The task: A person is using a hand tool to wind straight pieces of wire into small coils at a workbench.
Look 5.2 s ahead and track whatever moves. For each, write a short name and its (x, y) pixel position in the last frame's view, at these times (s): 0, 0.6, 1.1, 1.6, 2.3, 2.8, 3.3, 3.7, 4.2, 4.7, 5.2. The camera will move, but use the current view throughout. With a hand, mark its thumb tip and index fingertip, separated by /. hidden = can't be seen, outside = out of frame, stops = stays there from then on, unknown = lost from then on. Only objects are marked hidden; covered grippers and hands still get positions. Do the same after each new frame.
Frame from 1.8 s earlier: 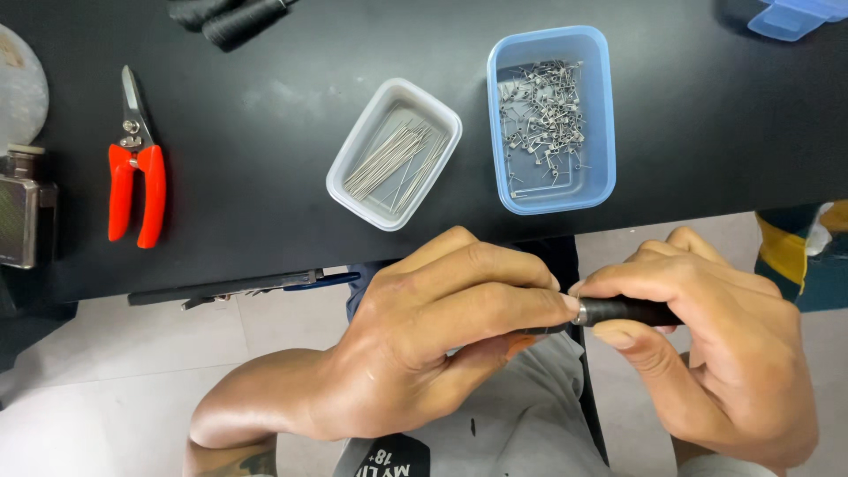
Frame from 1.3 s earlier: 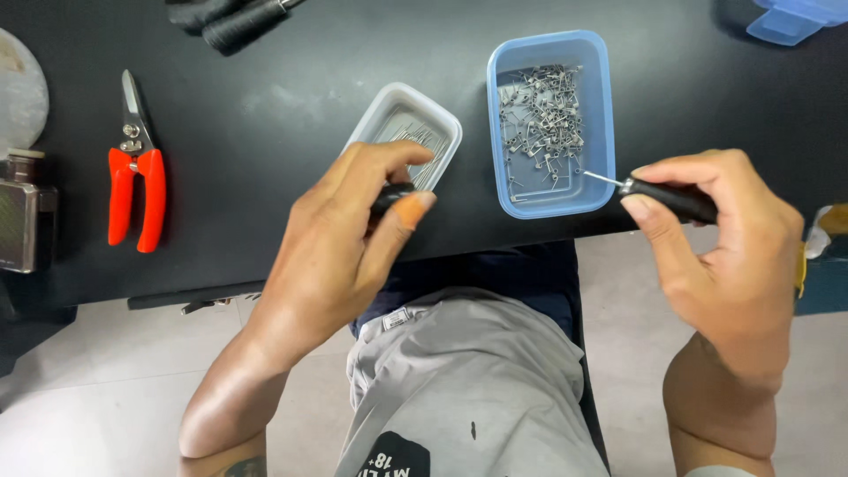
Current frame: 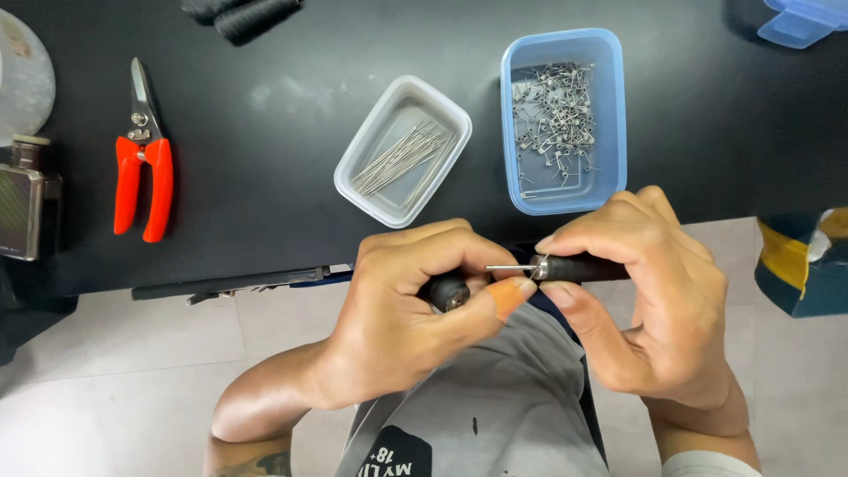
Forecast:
black-handled tool with steel pin: (578, 268) (612, 286) (623, 299) (606, 319) (615, 321) (621, 320) (639, 308) (661, 217) (626, 200) (564, 251) (596, 281)
black cylindrical winding sleeve: (447, 290) (515, 291) (548, 298) (544, 312) (559, 331) (558, 327) (544, 307) (457, 226) (449, 249) (440, 275) (484, 269)
thin steel wire piece: (529, 276) (550, 280) (595, 249) (550, 267) (574, 348) (595, 322) hidden hidden hidden hidden hidden
thin steel wire piece: hidden hidden hidden hidden hidden hidden hidden hidden hidden (517, 262) (546, 283)
left hand: (522, 281)/(510, 282) (504, 317)/(553, 235) (548, 314)/(532, 306) (533, 314)/(503, 334) (539, 332)/(571, 297) (553, 320)/(580, 306) (558, 329)/(584, 293) (489, 255)/(489, 215) (389, 145)/(380, 179) (511, 272)/(502, 273) (506, 317)/(567, 227)
right hand: (554, 280)/(559, 246) (548, 285)/(581, 261) (563, 296)/(606, 285) (600, 316)/(545, 304) (614, 337)/(556, 282) (620, 335)/(565, 279) (600, 327)/(614, 282) (608, 246)/(621, 216) (589, 198)/(605, 182) (544, 261)/(542, 229) (543, 288)/(576, 257)

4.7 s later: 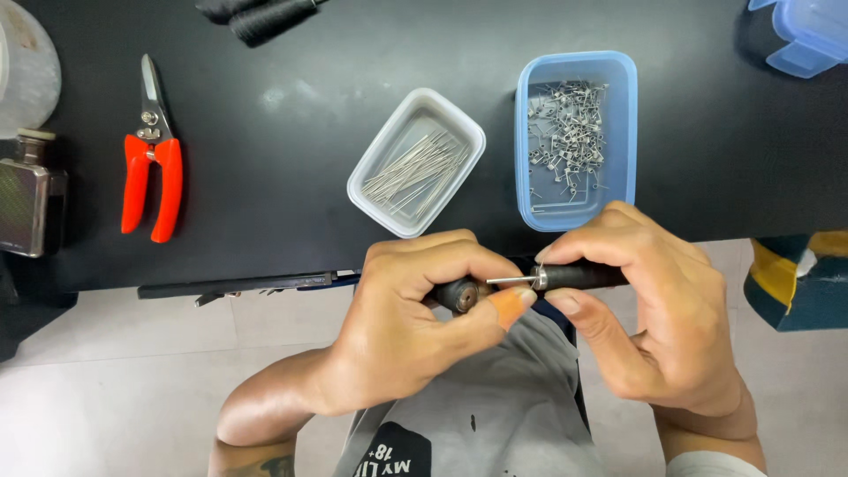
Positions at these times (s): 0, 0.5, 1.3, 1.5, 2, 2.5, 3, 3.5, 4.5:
black-handled tool with steel pin: (578, 276) (605, 303) (640, 287) (619, 289) (621, 302) (632, 297) (633, 299) (633, 276) (597, 212)
black cylindrical winding sleeve: (456, 294) (500, 290) (579, 283) (567, 297) (566, 303) (561, 288) (566, 290) (555, 280) (462, 238)
thin steel wire piece: (533, 285) (560, 306) (604, 339) (584, 237) (582, 259) (584, 262) (590, 269) (586, 276) hidden
left hand: (526, 295)/(517, 295) (521, 340)/(585, 257) (566, 291)/(605, 294) (578, 294)/(566, 271) (560, 285)/(527, 326) (551, 276)/(509, 325) (551, 271)/(523, 336) (555, 302)/(578, 260) (484, 195)/(488, 203)
right hand: (559, 285)/(557, 253) (552, 306)/(587, 279) (622, 301)/(579, 239) (616, 301)/(577, 284) (619, 312)/(573, 290) (617, 308)/(577, 293) (627, 312)/(578, 291) (617, 284)/(597, 264) (576, 214)/(586, 191)

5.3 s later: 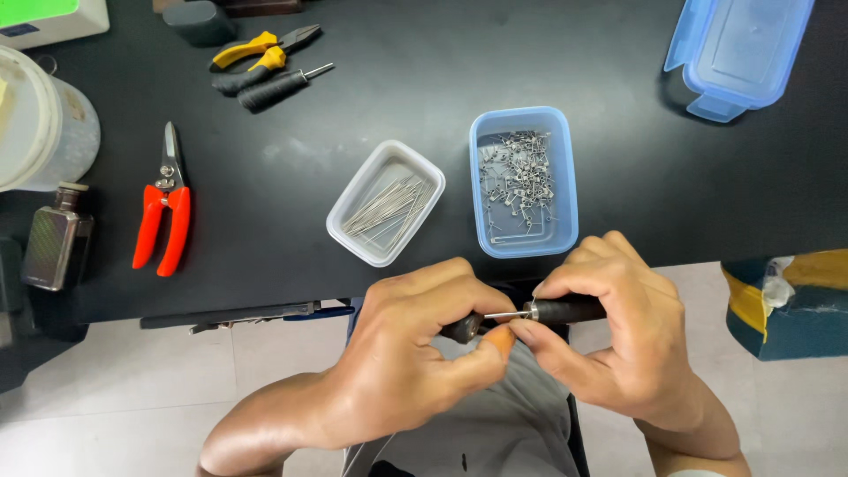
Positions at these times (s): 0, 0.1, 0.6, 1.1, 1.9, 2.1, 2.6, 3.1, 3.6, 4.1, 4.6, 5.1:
black-handled tool with steel pin: (564, 310) (568, 310) (581, 317) (552, 330) (563, 342) (571, 332) (566, 336) (584, 339) (590, 279) (568, 248) (550, 285) (551, 311)
black cylindrical winding sleeve: (460, 327) (475, 314) (507, 317) (496, 337) (503, 344) (509, 338) (514, 344) (496, 339) (456, 279) (446, 292) (436, 304) (471, 315)
thin steel wire piece: (515, 319) (520, 315) (541, 292) (532, 297) (516, 304) (541, 371) (534, 365) (531, 352) (527, 281) hidden hidden hidden
thin steel wire piece: hidden hidden hidden hidden hidden hidden hidden hidden hidden hidden (505, 292) (524, 333)
left hand: (504, 322)/(505, 324) (503, 327)/(514, 306) (485, 277)/(479, 318) (463, 312)/(499, 361) (487, 330)/(455, 361) (504, 356)/(505, 318) (492, 347)/(512, 315) (515, 369)/(519, 315) (479, 313)/(482, 283) (389, 199)/(376, 229) (494, 303)/(482, 307) (466, 334)/(510, 266)
right hand: (520, 326)/(547, 292) (513, 320)/(556, 290) (537, 310)/(572, 295) (541, 341)/(502, 263) (558, 347)/(518, 335) (558, 347)/(530, 283) (556, 352)/(527, 291) (558, 360)/(564, 319) (551, 310)/(557, 279) (539, 245)/(553, 234) (528, 291)/(535, 266) (507, 314)/(533, 294)

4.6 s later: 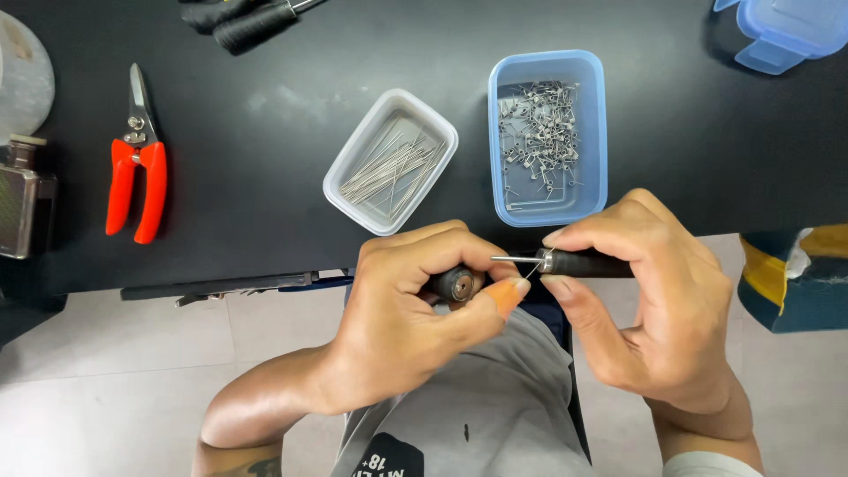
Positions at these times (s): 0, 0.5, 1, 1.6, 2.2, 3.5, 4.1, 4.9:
black-handled tool with steel pin: (584, 264) (580, 291) (609, 304) (598, 330) (637, 335) (671, 222) (591, 223) (593, 300)
black cylindrical winding sleeve: (453, 284) (495, 297) (545, 313) (533, 327) (530, 329) (391, 198) (424, 276) (526, 293)
thin steel wire piece: (533, 270) (553, 317) (577, 369) (569, 334) (563, 302) (581, 189) hidden hidden
thin steel wire piece: hidden hidden hidden hidden hidden hidden (497, 229) (541, 273)
left hand: (519, 282)/(505, 288) (487, 317)/(543, 243) (530, 331)/(540, 288) (533, 353)/(555, 296) (543, 361)/(541, 327) (418, 216)/(421, 179) (467, 223)/(468, 234) (520, 318)/(579, 231)
right hand: (559, 270)/(567, 242) (529, 293)/(561, 272) (570, 315)/(557, 234) (590, 336)/(540, 298) (613, 355)/(550, 337) (632, 214)/(655, 200) (560, 227)/(584, 199) (540, 294)/(574, 278)

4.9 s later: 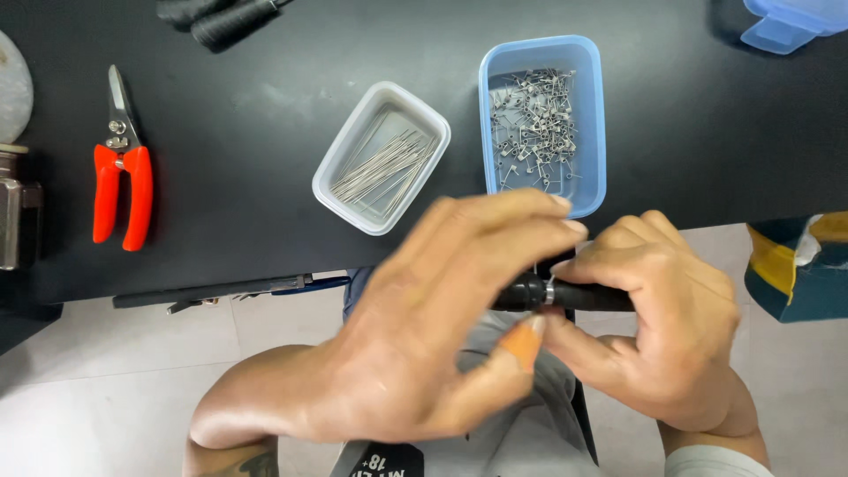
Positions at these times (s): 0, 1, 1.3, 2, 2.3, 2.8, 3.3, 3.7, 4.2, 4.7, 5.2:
black-handled tool with steel pin: (591, 295) (595, 332) (629, 331) (639, 340) (635, 342) (658, 221) (617, 215) (561, 266) (580, 295) (576, 319) (600, 321)
black cylindrical winding sleeve: (518, 293) (542, 338) (535, 337) (529, 340) (529, 342) (428, 231) (430, 258) (432, 280) (477, 295) (522, 308) (532, 332)
thin steel wire piece: (535, 269) (547, 362) (554, 347) (570, 314) (573, 339) hidden hidden hidden hidden hidden hidden
thin steel wire piece: hidden hidden hidden hidden hidden hidden hidden (512, 274) (528, 275) (545, 275) (547, 277)
left hand: (513, 318)/(572, 226) (511, 324)/(552, 322) (534, 384)/(524, 318) (555, 388)/(561, 284) (541, 369)/(563, 315) (461, 262)/(465, 220) (383, 157)/(367, 195) (508, 280)/(502, 284) (496, 307)/(516, 256) (509, 268)/(472, 358) (500, 315)/(553, 321)
right hand: (536, 290)/(571, 272) (586, 351)/(540, 293) (587, 344)/(580, 317) (599, 357)/(553, 316) (594, 360)/(603, 314) (602, 251)/(619, 219) (575, 215)/(594, 194) (535, 274)/(542, 242) (514, 301)/(566, 266) (554, 295)/(568, 297) (588, 340)/(535, 297)

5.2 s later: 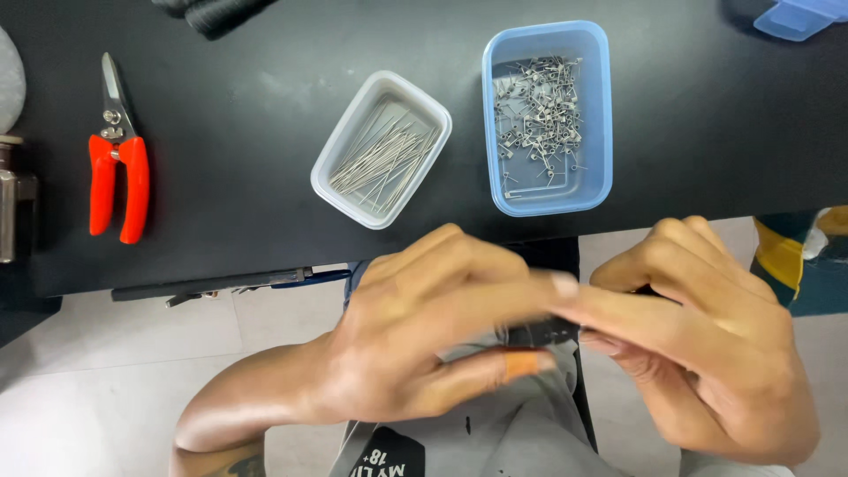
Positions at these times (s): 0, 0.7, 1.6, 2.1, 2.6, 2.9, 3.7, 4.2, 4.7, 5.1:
black-handled tool with steel pin: (610, 318) (620, 323) (643, 318) (645, 324) (634, 321) (640, 256) (571, 237) (586, 274) (610, 286) (598, 312)
black cylindrical winding sleeve: (539, 330) (531, 327) (530, 329) (528, 332) (532, 333) (479, 255) (432, 261) (463, 296) (537, 284) (532, 313)
thin steel wire piece: hidden hidden hidden hidden hidden hidden (517, 241) (538, 282) (568, 233) (560, 358)
left hand: (506, 312)/(562, 318) (546, 391)/(536, 292) (537, 333)/(579, 305) (549, 347)/(580, 299) (538, 338)/(568, 310) (502, 297)/(514, 252) (499, 251)/(490, 265) (522, 286)/(520, 278) (518, 262)/(507, 287) (476, 279)/(548, 332)
right hand: (597, 337)/(542, 293) (586, 343)/(597, 292) (603, 336)/(565, 293) (600, 344)/(564, 299) (602, 335)/(602, 286) (593, 292)/(597, 250) (537, 243)/(562, 206) (553, 283)/(559, 251) (562, 266)/(593, 264) (580, 331)/(531, 277)

